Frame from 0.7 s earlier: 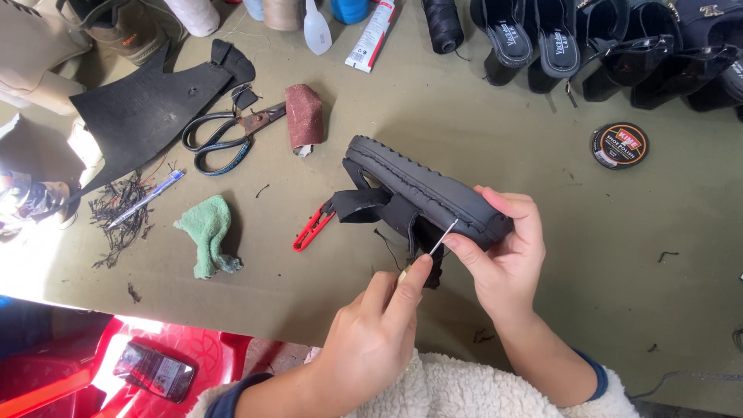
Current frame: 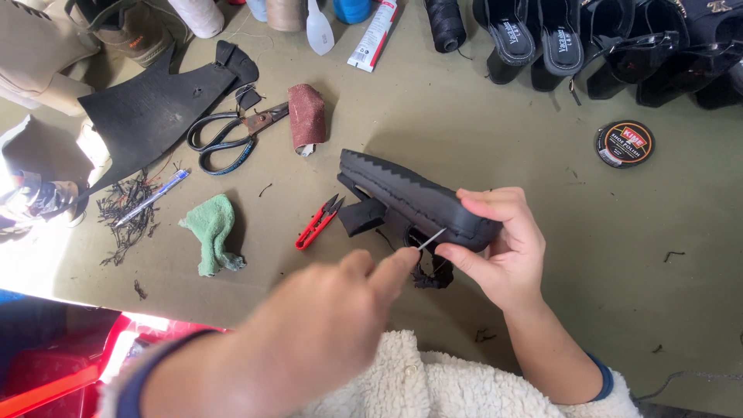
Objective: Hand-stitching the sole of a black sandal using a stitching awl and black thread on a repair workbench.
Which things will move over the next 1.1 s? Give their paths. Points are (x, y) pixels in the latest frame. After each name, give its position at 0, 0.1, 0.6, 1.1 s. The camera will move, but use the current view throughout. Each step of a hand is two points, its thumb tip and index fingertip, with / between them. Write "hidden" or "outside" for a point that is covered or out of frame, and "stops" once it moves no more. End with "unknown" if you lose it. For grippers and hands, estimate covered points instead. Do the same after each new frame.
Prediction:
black sandal: (413, 207) (409, 211) (420, 222) (459, 163)
wooden-handled stitching awl: (413, 252) (416, 244) (411, 189) (310, 160)
left hand: (351, 303)/(401, 259) (351, 277)/(377, 280) (419, 185)/(433, 208) (300, 172)/(333, 159)
right hand: (441, 246)/(467, 206) (434, 257)/(458, 215) (454, 259)/(471, 215) (530, 175)/(550, 140)

